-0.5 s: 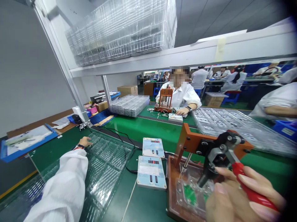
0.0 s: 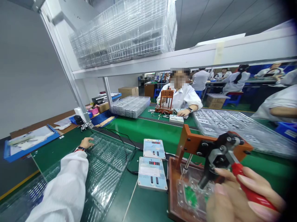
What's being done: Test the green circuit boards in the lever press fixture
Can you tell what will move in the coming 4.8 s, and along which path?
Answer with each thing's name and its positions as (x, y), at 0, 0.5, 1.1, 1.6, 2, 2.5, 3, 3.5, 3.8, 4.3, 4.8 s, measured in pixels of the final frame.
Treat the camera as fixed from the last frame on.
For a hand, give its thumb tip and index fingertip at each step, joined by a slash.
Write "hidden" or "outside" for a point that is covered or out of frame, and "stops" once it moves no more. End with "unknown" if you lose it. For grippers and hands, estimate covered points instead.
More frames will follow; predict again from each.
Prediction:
red-handled press lever: hidden (248, 186) (257, 202) (218, 112) stops
green circuit board: (190, 196) (190, 196) (190, 196) (190, 196) (190, 196) (188, 193) (199, 202) outside outside stops
green circuit board: hidden hidden outside outside (220, 213) hidden hidden hidden hidden hidden hidden
clear plastic tray: (102, 170) (84, 171) stops
left hand: (97, 139)/(93, 142) (133, 161)/(137, 156) outside outside (105, 214)/(104, 189) (114, 204)/(112, 182) outside outside outside outside outside

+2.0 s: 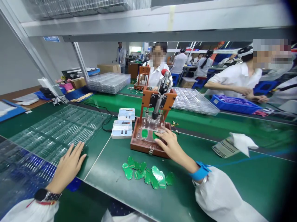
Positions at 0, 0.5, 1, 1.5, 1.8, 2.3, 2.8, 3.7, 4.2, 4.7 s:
green circuit board: (144, 133) (143, 132) (147, 134) (171, 145) (184, 151) stops
green circuit board: (128, 173) (128, 173) (128, 171) (120, 165) (116, 169) (113, 167) (112, 169) (125, 150) (146, 133) (144, 134)
green circuit board: hidden hidden hidden (127, 169) (127, 169) (127, 172) (126, 176) (155, 135) stops
left hand: (85, 155)/(84, 143) (92, 148)/(90, 137) (130, 176)/(131, 159) (123, 170)/(124, 157) (116, 173)/(120, 159) (109, 169)/(114, 159) (112, 172)/(116, 160) (124, 147)/(129, 142) (143, 130)/(145, 130) (142, 137)/(147, 133)
right hand: (156, 138)/(153, 133) (143, 137)/(140, 132) (149, 140)/(142, 134) (183, 153)/(180, 146) (160, 167)/(152, 160) (126, 172)/(121, 171) (123, 183)/(123, 173) (153, 140)/(153, 136) stops

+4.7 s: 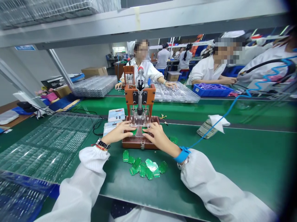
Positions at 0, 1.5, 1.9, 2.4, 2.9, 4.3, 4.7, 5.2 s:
red-handled press lever: (141, 70) (140, 70) (140, 56) (139, 106) (140, 104) (140, 103) (137, 104) (137, 105)
left hand: (133, 134)/(137, 130) (134, 133)/(137, 121) (125, 128)/(124, 118) (121, 135)/(123, 117) (117, 134)/(118, 115) (114, 133)/(118, 120) (117, 128)/(118, 115) (117, 127)/(119, 115)
right hand: (143, 134)/(142, 132) (137, 63)/(136, 69) (132, 60)/(131, 45) (135, 112)/(130, 108) (136, 115)/(131, 110) (137, 111)/(130, 107) stops

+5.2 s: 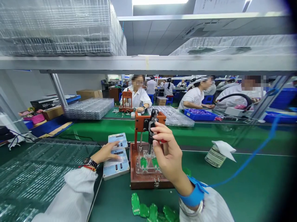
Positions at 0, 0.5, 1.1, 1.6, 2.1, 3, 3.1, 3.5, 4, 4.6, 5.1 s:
red-handled press lever: (160, 137) (160, 137) (159, 138) (160, 137) (160, 137) (152, 100) stops
green circuit board: (143, 163) (143, 163) (143, 163) (143, 163) (143, 163) (143, 163) (143, 163) (143, 163) (143, 164) (185, 154) (186, 160)
green circuit board: (135, 204) (135, 204) (135, 204) (135, 204) (135, 204) (135, 204) (135, 204) (135, 204) (135, 204) (141, 209) (131, 218)
left hand: (119, 158)/(120, 142) (119, 157)/(120, 142) (118, 145)/(119, 142) (118, 145)/(119, 145) (118, 145)/(119, 145) (118, 145)/(119, 144) (118, 144)/(119, 142) (121, 157)/(127, 153) (136, 215)/(140, 195) (137, 213)/(143, 201) outside/(136, 207)
right hand: (156, 142)/(153, 140) (155, 142)/(153, 140) (155, 140)/(152, 140) (155, 140)/(153, 140) (155, 140)/(153, 140) (149, 94)/(152, 97) (158, 101)/(159, 104) (156, 169)/(153, 158) (144, 168)/(138, 162) (186, 159)/(181, 151) (187, 162)/(183, 158)

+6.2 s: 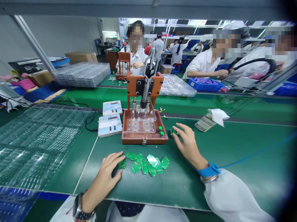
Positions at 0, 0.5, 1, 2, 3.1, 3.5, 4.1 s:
red-handled press lever: (148, 51) (148, 51) (148, 51) (148, 51) (148, 51) (158, 61) (150, 94)
green circuit board: (122, 164) (123, 134) (133, 126) (135, 126) stops
green circuit board: (131, 157) (128, 152) (146, 125) stops
left hand: (118, 167)/(126, 158) (122, 139)/(123, 121) (131, 128)/(137, 119) (135, 128)/(139, 124) (120, 115)/(123, 113) (118, 126)/(117, 111) unknown
right hand: (174, 136)/(171, 129) (133, 157)/(126, 154) (143, 126)/(147, 125) (145, 129)/(142, 123) (158, 38)/(150, 52) (150, 69)/(149, 49) (145, 106)/(143, 100)

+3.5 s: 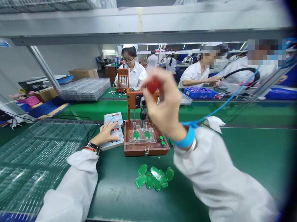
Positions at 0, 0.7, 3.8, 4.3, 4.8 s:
red-handled press lever: (152, 85) (148, 109) hidden hidden hidden
clear plastic tray: (44, 157) (44, 157) hidden hidden outside
right hand: (146, 90)/(144, 77) (145, 119)/(143, 115) unknown

